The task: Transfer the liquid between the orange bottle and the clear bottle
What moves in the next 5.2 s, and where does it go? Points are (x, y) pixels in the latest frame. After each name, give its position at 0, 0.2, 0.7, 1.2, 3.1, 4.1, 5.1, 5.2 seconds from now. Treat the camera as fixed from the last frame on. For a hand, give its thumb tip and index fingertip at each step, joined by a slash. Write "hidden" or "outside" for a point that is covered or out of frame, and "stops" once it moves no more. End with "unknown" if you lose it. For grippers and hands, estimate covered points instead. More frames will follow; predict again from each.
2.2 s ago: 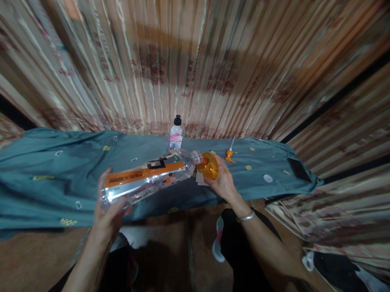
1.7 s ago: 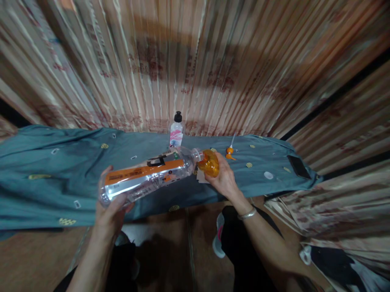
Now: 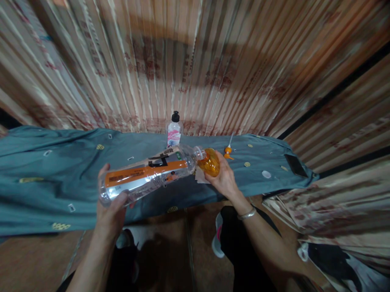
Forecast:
left hand: (128, 193)/(108, 165) (130, 192)/(111, 165) (130, 191)/(109, 164) (129, 192)/(106, 164) (126, 192)/(120, 180) unknown

